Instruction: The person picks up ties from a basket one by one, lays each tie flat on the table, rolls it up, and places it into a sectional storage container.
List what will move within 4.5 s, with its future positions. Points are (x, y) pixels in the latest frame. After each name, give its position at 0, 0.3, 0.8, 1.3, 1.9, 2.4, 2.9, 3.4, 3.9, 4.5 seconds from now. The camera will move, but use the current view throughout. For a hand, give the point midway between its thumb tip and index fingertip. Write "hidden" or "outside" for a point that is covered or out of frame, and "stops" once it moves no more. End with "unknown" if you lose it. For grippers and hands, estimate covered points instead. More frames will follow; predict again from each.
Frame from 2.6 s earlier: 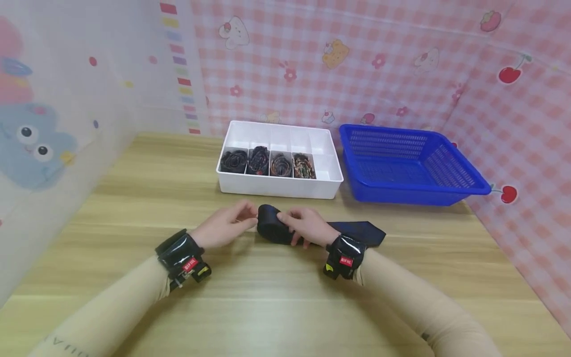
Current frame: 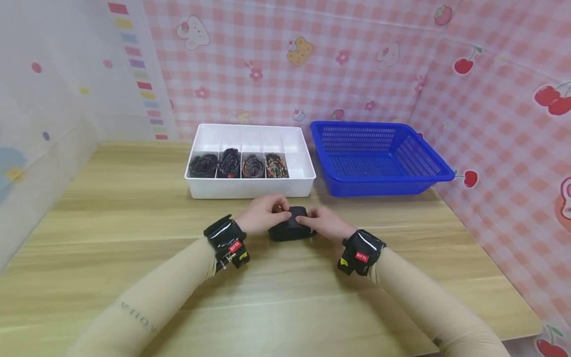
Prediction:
dark navy tie: (291, 225) (286, 226) (266, 231) (242, 231) (248, 190) (300, 160) (307, 168) (306, 172) (300, 171) (300, 171)
left hand: (286, 212) (281, 213) (266, 229) (246, 228) (264, 180) (301, 147) (305, 161) (304, 167) (267, 145) (189, 169)
right hand: (300, 222) (294, 225) (276, 229) (276, 217) (288, 200) (296, 199) (297, 200) (296, 200) (301, 200) (320, 184)

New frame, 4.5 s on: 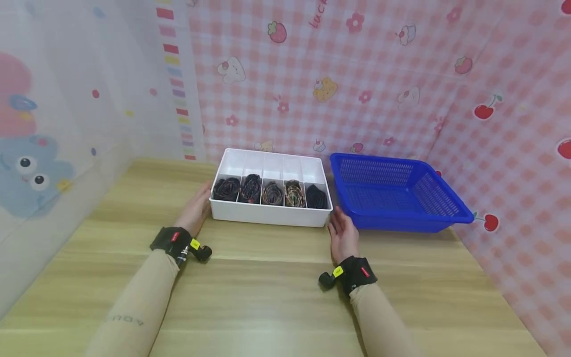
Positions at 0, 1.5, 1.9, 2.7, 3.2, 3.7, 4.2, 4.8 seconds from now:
left hand: (214, 187) (217, 192) (217, 192) (217, 188) (267, 176) stops
right hand: (336, 211) (331, 208) (332, 209) (329, 202) (285, 179) (278, 182) stops

